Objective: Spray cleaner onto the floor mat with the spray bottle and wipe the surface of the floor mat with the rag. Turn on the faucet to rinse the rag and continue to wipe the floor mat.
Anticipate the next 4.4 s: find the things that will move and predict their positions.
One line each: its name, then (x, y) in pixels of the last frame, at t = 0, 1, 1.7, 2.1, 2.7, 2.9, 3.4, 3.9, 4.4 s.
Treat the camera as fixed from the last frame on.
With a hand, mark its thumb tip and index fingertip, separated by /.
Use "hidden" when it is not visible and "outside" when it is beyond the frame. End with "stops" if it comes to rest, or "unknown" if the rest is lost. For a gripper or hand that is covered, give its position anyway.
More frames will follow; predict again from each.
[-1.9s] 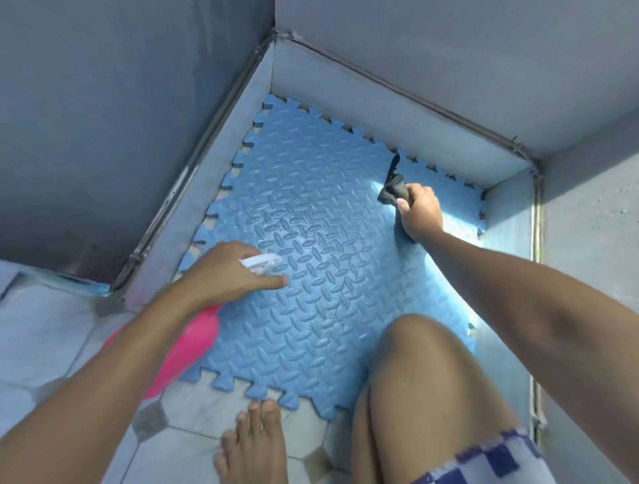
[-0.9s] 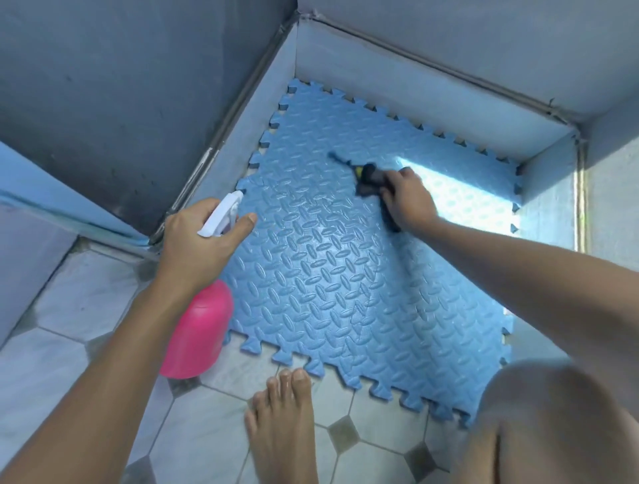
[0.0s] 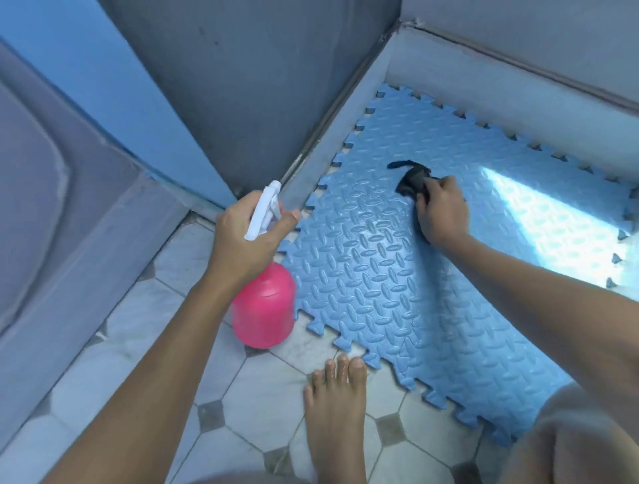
pink spray bottle with white trigger: (263, 297) (194, 262) (204, 257) stops
black rag with yellow patch: (417, 187) (291, 287) outside outside outside outside outside (351, 228) (560, 188)
left hand: (294, 210)/(277, 224) (178, 236)/(140, 218) unknown
right hand: (421, 196)/(425, 185) (300, 293)/(290, 280) outside outside outside outside outside (362, 238)/(356, 227) (572, 197)/(573, 199)

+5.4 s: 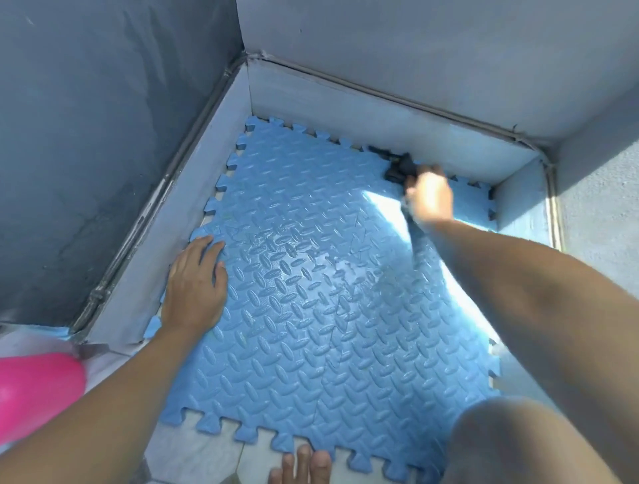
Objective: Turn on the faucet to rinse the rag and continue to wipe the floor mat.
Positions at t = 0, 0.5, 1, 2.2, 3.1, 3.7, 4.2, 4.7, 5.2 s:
black rag with yellow patch: (404, 175) (307, 310) (315, 237) (492, 281) (495, 317) (385, 336) (419, 192) (262, 223) (439, 247)
left hand: (216, 264)/(217, 247) (207, 296)/(204, 280) (165, 349)/(168, 329) (241, 294)/(230, 272) (239, 293)/(228, 271) (240, 293)/(229, 272) stops
right hand: (415, 186)/(418, 183) (297, 311)/(289, 296) (345, 198)/(342, 189) (464, 245)/(467, 239) (466, 280)/(466, 272) (368, 287)/(353, 271) (412, 183)/(417, 174) (282, 205)/(272, 194) (449, 227)/(442, 220)

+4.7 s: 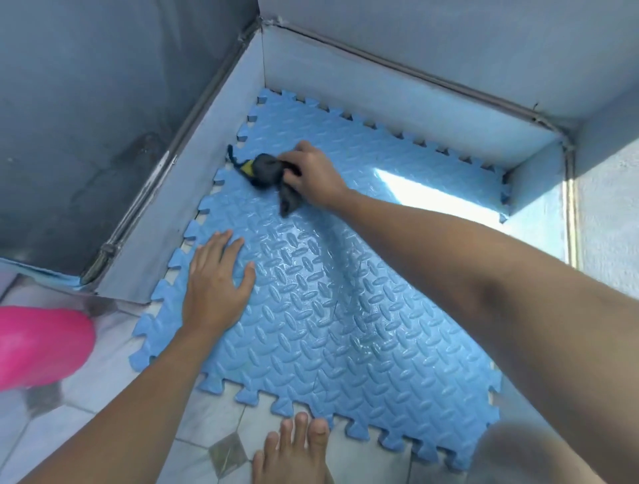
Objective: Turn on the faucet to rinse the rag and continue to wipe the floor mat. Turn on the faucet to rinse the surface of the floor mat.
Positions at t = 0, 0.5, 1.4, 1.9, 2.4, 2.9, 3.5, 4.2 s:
pink spray bottle with white trigger: (38, 346) (38, 346) outside outside stops
black rag with yellow patch: (272, 176) (451, 203) (1, 381) outside outside stops
blue foam floor mat: (339, 274) (339, 274) (339, 274) (339, 274) (359, 286) (371, 282) (204, 174) outside
left hand: (248, 263)/(237, 242) (248, 266)/(238, 244) (30, 370)/outside (45, 392)/(38, 402) (185, 305)/(127, 303) (181, 177)/(112, 196) outside unknown
right hand: (291, 177)/(281, 165) (459, 207)/(453, 201) (97, 334)/(87, 324) (89, 332)/(54, 333) (281, 203)/(257, 200) unknown

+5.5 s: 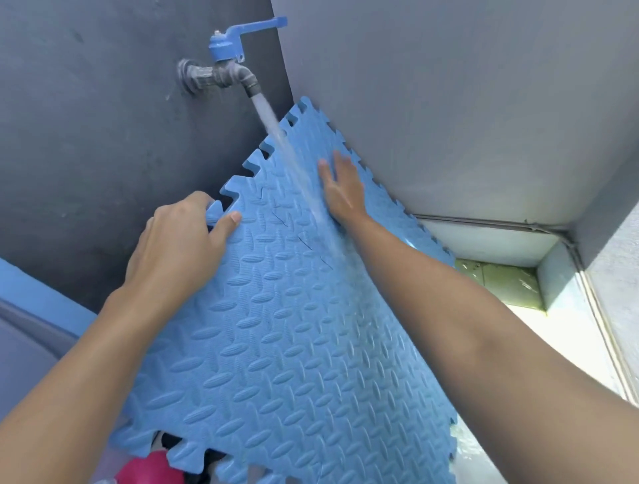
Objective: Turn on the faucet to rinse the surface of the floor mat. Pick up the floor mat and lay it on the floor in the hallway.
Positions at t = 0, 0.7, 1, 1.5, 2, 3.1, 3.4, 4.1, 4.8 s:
blue foam floor mat: (300, 324) (320, 313) (316, 315) (312, 322) (343, 338) (390, 467) outside outside outside
blue faucet lever handle: (243, 32) (243, 32) (243, 32) (243, 32) (237, 14) (244, 41) stops
right hand: (321, 165)/(337, 159) (227, 288)/(253, 241) (402, 343)/(426, 334) (298, 188)/(307, 178) outside/(289, 40) outside unknown

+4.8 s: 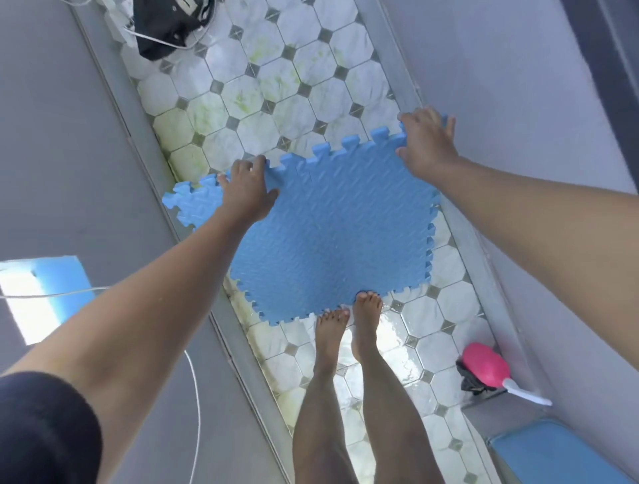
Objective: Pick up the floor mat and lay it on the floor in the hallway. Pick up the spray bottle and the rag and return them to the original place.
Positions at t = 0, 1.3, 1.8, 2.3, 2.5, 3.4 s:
pink spray bottle with white trigger: (486, 365) (491, 369) (523, 417) outside outside outside
black rag with yellow patch: (469, 380) (469, 380) (509, 439) outside outside outside
blue foam floor mat: (324, 230) (324, 185) (324, 185) (324, 185) (324, 185) hidden
left hand: (277, 191)/(262, 163) (501, 399)/(515, 380) unknown
right hand: (402, 151)/(402, 121) (480, 408)/(480, 404) unknown

